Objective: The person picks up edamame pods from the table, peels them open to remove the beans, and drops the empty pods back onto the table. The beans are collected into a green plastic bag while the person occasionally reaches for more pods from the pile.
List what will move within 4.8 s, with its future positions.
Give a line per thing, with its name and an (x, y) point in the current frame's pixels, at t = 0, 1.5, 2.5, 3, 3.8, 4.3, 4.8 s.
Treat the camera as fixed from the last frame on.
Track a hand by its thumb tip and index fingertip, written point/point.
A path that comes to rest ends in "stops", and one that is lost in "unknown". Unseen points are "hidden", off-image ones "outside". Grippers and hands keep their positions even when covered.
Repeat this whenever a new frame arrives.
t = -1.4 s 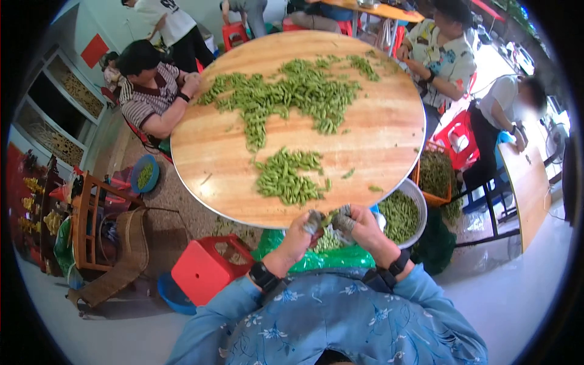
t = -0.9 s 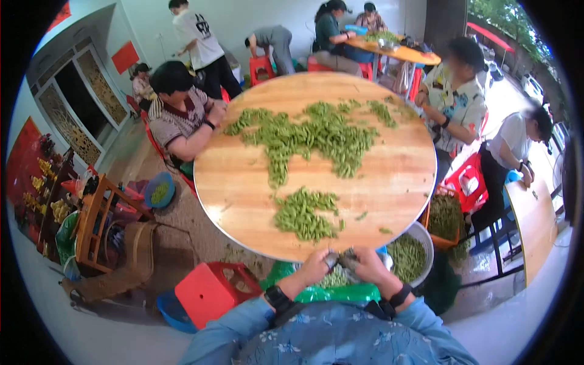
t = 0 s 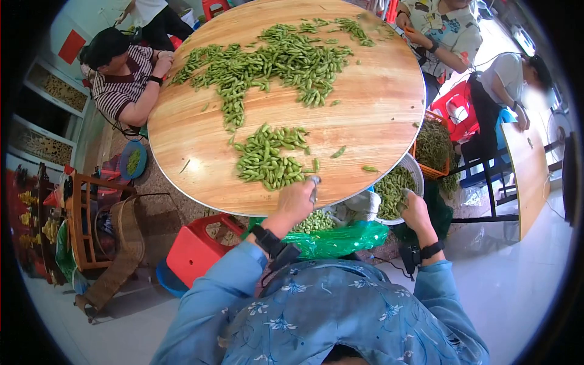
green edamame pod: hidden (298, 213) (310, 209) (304, 214) (315, 221) (310, 216) (310, 216)
left hand: (314, 191)/(315, 185) (307, 220)/(313, 214) (299, 227)/(298, 212) (302, 228)/(299, 220) (313, 230)/(309, 221) (306, 228)/(308, 223) (303, 220)/(308, 215)
right hand: (404, 205)/(408, 203) (311, 219)/(307, 211) (320, 214)/(315, 216) (313, 211)/(313, 214) (321, 221)/(315, 223) (320, 217)/(313, 214) (319, 215)/(317, 217)

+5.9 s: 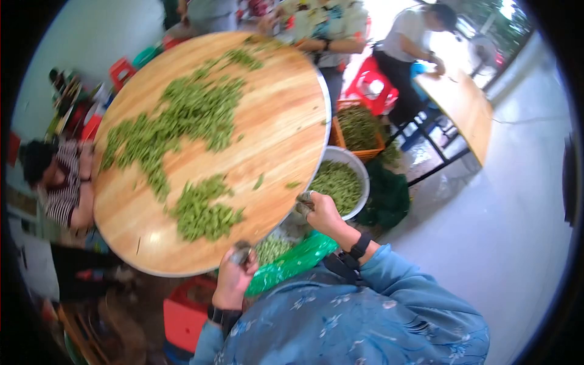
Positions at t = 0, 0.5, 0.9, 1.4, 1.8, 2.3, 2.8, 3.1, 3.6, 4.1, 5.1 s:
green edamame pod: hidden (252, 250) (248, 252) (243, 254) (239, 256) (241, 251) (243, 249) (243, 250) (248, 254) (244, 254) hidden
left hand: (242, 248)/(243, 247) (246, 251)/(245, 242) (236, 258)/(233, 247) (234, 265)/(223, 249) (233, 260)/(230, 251) (245, 259)/(240, 254) (241, 258)/(237, 251) (242, 264)/(238, 255) (244, 266)/(241, 265) (244, 258)/(244, 254) (210, 221)/(206, 216)
right hand: (298, 207)/(297, 205) (261, 254)/(254, 245) (244, 260)/(238, 254) (239, 257)/(241, 261) (245, 253)/(244, 251) (246, 248)/(244, 247) (247, 248)/(242, 248) (249, 250)/(246, 252) (251, 254)/(253, 254) (251, 256)/(248, 256) (337, 203)/(338, 202)

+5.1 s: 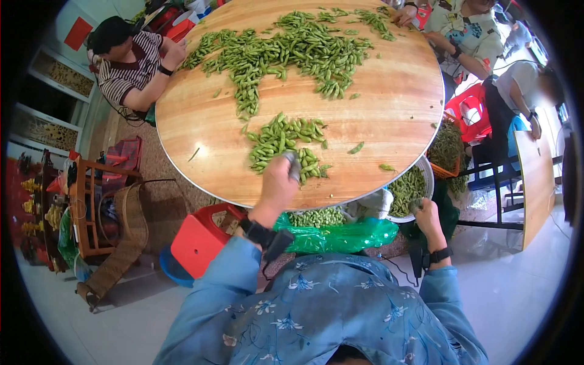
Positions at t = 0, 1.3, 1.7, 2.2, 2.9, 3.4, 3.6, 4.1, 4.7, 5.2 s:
green edamame pod: hidden (330, 204) (338, 209) (341, 214) (338, 213) (334, 214) (332, 218) stops
left hand: (298, 164)/(296, 158) (323, 218)/(326, 217) (330, 228)/(331, 214) (326, 230)/(326, 216) (332, 230)/(331, 226) (318, 210)/(327, 222) (335, 222)/(330, 216) (323, 221)/(330, 217) (330, 214)/(330, 212) (327, 218)/(334, 213)
right hand: (414, 208)/(416, 206) (348, 204)/(341, 200) (366, 219)/(351, 216) (354, 223)/(344, 224) (347, 219)/(340, 217) (348, 218)/(340, 216) (341, 220)/(337, 222) (336, 221)/(331, 222) (336, 218)/(339, 219) (337, 221)/(337, 218)

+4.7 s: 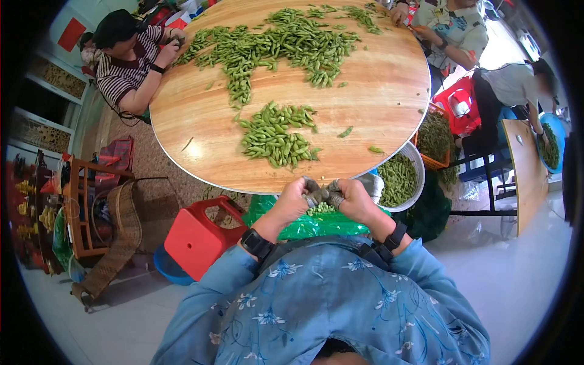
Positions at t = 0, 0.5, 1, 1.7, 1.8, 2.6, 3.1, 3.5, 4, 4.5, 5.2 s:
left hand: (322, 190)/(322, 189) (320, 198)/(326, 193) (289, 147)/(283, 144) (311, 188)/(310, 185) (312, 193)/(310, 190) (312, 196)/(315, 185) (317, 192)/(318, 185) (315, 191)/(318, 192) (315, 201)/(321, 192) (310, 200)/(316, 188) (323, 194)/(325, 193)
right hand: (329, 194)/(331, 196) (329, 200)/(329, 197) (402, 191)/(403, 189) (329, 183)/(322, 186) (328, 187)/(323, 190) (331, 186)/(327, 188) (335, 187)/(329, 187) (332, 194)/(329, 192) (332, 189)/(326, 189) (332, 192)/(326, 190) (332, 197)/(328, 191)

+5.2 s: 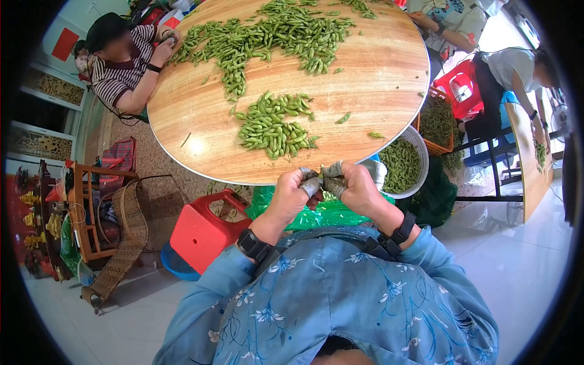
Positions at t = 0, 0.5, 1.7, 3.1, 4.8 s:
left hand: (320, 182)/(322, 181) (316, 178)/(320, 179) (321, 189)/(321, 176) (278, 135)/(281, 131) (281, 137)/(279, 131)
right hand: (330, 185)/(326, 179) (327, 183)/(325, 178) (339, 194)/(329, 183) (384, 175)/(386, 176) (318, 150)/(315, 148)

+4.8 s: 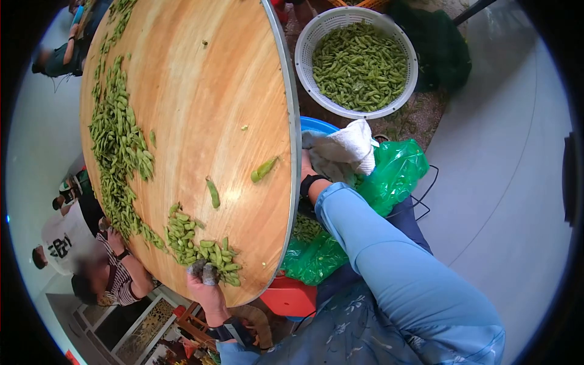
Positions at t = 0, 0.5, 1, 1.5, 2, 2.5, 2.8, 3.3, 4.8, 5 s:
green edamame pod: hidden hidden hidden hidden hidden (211, 360) outside outside outside (221, 364)
left hand: (209, 266)/(202, 262) (207, 269)/(203, 264) (211, 351)/(201, 346) (234, 364)/(223, 352) outside outside/(222, 362) outside outside (227, 363)/(232, 361) (229, 364)/(234, 362)
right hand: (278, 156)/(274, 157) (350, 152)/(349, 145) (222, 357)/(221, 346) outside outside outside outside outside outside outside

